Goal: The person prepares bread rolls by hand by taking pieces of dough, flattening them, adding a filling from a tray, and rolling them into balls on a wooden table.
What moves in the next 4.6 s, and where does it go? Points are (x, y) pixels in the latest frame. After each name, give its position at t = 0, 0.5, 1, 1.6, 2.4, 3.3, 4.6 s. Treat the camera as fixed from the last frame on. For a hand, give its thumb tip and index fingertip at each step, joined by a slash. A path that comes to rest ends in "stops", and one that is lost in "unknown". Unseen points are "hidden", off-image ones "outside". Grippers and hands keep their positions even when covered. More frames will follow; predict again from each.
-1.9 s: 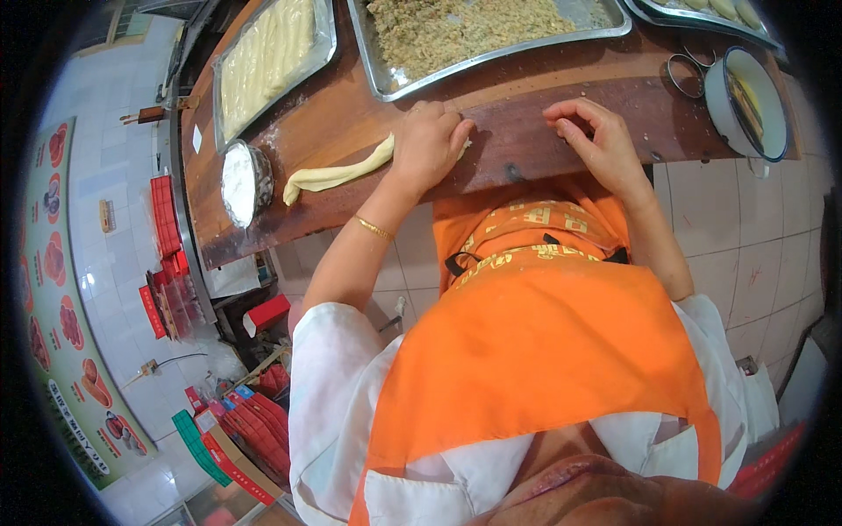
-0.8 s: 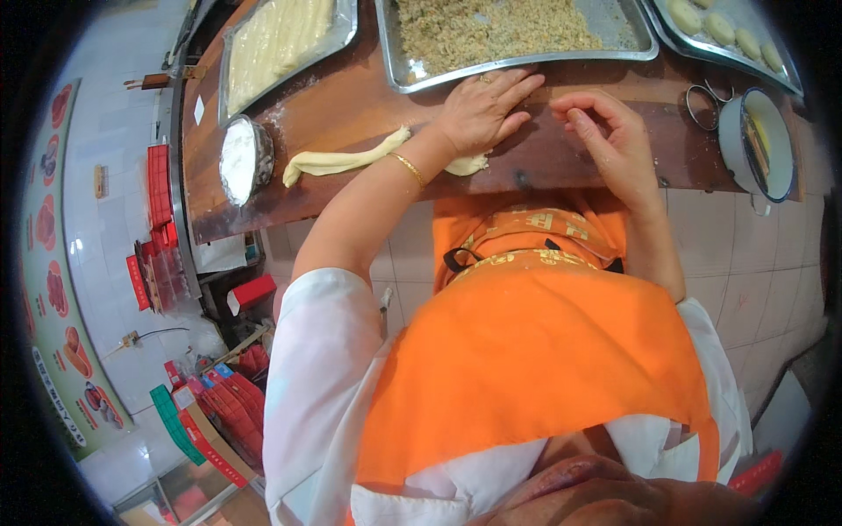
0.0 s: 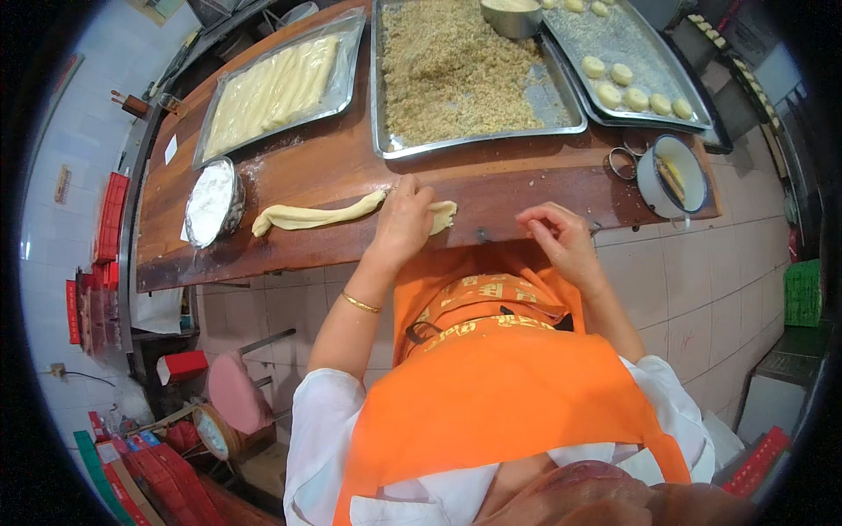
round dough piece (filled bun): (438, 216) (423, 194) (431, 204) (430, 196) (418, 196) (403, 197) (410, 155)
handful of crumbly filling: hidden hidden hidden hidden (452, 69) (466, 59) (504, 69)
left hand: (424, 207)/(428, 193) (422, 192)/(426, 177) (431, 202)/(437, 188) (428, 194)/(435, 180) (419, 192)/(423, 179) (403, 195)/(403, 181) (404, 146)/(412, 135)
right hand: (534, 222)/(525, 215) (535, 128)/(545, 118) (435, 71)/(440, 52) (433, 102)/(449, 89) (456, 63)/(461, 76) (465, 53)/(468, 70) (511, 41)/(503, 61)

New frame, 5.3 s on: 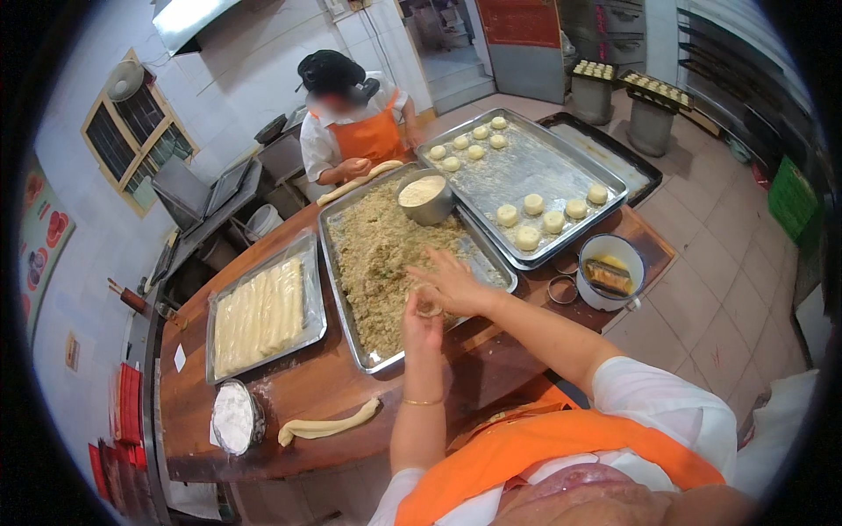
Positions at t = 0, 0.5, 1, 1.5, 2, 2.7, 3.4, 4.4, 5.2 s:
round dough piece (filled bun): (428, 305) (398, 280) (399, 278) (402, 281) (408, 302) (412, 307) (411, 315) (420, 312) (434, 318)
handful of crumbly filling: (428, 304) (403, 279) (404, 281) (405, 283) (412, 302) (411, 307) (410, 312) hidden hidden
left hand: (406, 292)/(418, 286) (400, 267)/(409, 262) (399, 273)/(402, 267) (388, 279)/(394, 264) (384, 289)/(398, 283) (388, 300)/(400, 294) (386, 305)/(402, 298) (398, 313)/(417, 293) (400, 314)/(426, 296)
right hand: (421, 285)/(426, 273) (408, 274)/(397, 254) (418, 284)/(406, 269) (411, 288)/(403, 275) (405, 299)/(389, 272) (409, 314)/(395, 292) (415, 314)/(393, 290) (395, 315)/(383, 292) (404, 318)/(393, 316)

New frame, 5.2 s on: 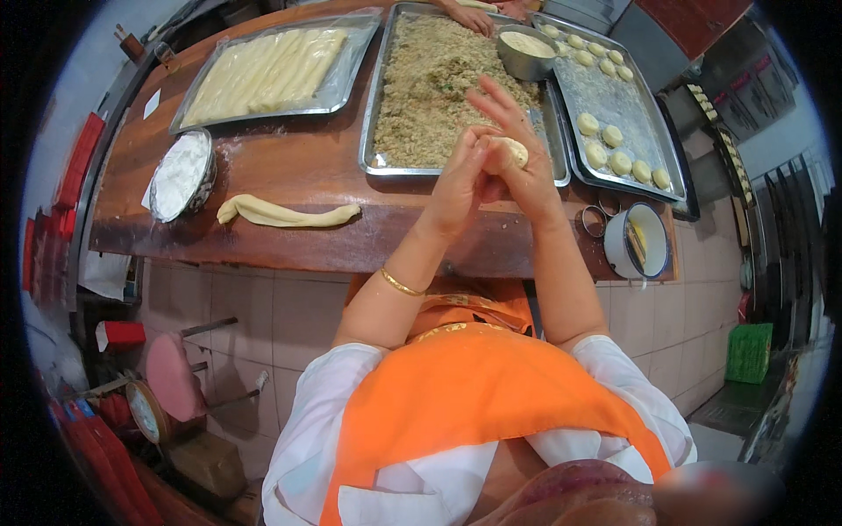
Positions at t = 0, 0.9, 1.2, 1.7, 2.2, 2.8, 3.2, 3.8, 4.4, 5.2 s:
round dough piece (filled bun): (509, 154) (501, 164) (506, 165) (501, 163) (499, 174) (504, 170) (500, 172) (473, 161) (468, 174) (435, 234)
left hand: (474, 125)/(502, 128) (481, 143)/(512, 140) (475, 142)/(510, 140) (486, 150)/(509, 145) (494, 166)/(505, 148) (494, 162)/(514, 143) (486, 153)/(502, 150) (451, 145)/(481, 149) (453, 147)/(476, 153) (446, 248)/(447, 221)
right hand: (491, 129)/(470, 122) (531, 133)/(474, 123) (523, 136)/(470, 134) (533, 129)/(470, 133) (521, 141)/(460, 144) (539, 138)/(469, 144) (494, 142)/(482, 138) (497, 161)/(501, 155) (493, 177)/(495, 170) (454, 212)/(455, 208)

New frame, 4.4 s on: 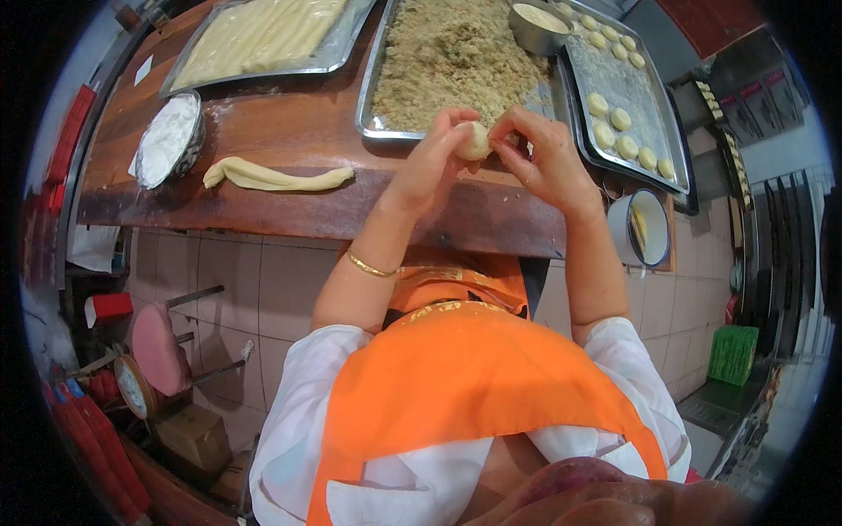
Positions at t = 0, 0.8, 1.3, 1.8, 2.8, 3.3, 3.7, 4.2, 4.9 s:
round dough piece (filled bun): (472, 141) (432, 203) (428, 209) (424, 215) (423, 179) (415, 192) (396, 210) hidden hidden
left hand: (458, 111)/(482, 120) (442, 219)/(444, 190) (463, 166)/(450, 150) (447, 178)/(447, 152) (383, 151)/(436, 158) (388, 175)/(419, 173) (394, 190)/(378, 190) (411, 168)/(387, 147) (411, 172)/(384, 163)
right hand: (499, 146)/(502, 139) (454, 181)/(455, 177) (513, 184)/(513, 165) (511, 196)/(509, 184) (466, 205)/(466, 169) (420, 207)/(418, 171) (447, 195)/(442, 174) (481, 194)/(474, 183) (481, 192)/(473, 185)

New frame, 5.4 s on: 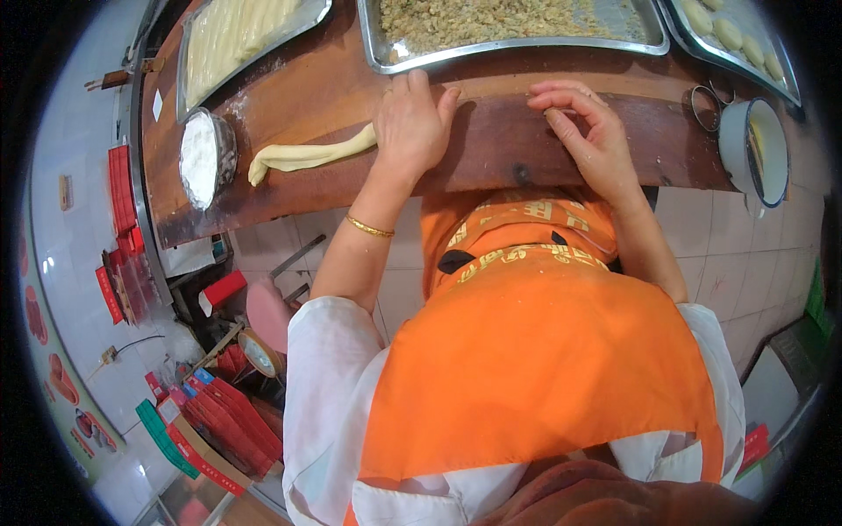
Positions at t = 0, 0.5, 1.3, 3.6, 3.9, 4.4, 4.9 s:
round dough piece (filled bun): hidden (451, 130) hidden (736, 14) stops
long dough strip: (316, 155) (316, 155) (316, 155) (316, 155) (316, 155) (309, 154) (396, 161)
left hand: (445, 92)/(423, 90) (447, 150)/(428, 96) (507, 106)/(495, 60) (437, 144)/(437, 126) (437, 141)/(426, 115) (282, 163)/(271, 138) (342, 149)/(334, 121)
right hand: (551, 115)/(539, 108) (510, 125)/(497, 119) (540, 113)/(526, 108) unknown

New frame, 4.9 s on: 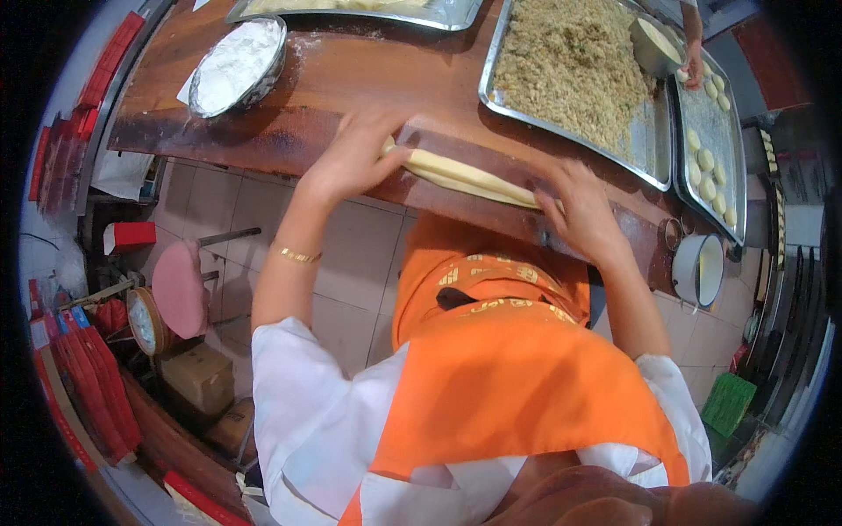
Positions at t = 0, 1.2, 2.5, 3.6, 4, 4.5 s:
long dough strip: (468, 179) (455, 171) (470, 164) (483, 183) stops
left hand: (401, 143)/(408, 115) (370, 167)/(372, 134) (496, 198)/(513, 162) (506, 197)/(510, 186) (511, 197)/(515, 183) (512, 198)/(513, 178)
right hand: (542, 193)/(541, 166) (394, 169)/(386, 138) (549, 197)/(551, 184) (521, 195)/(526, 179) stops

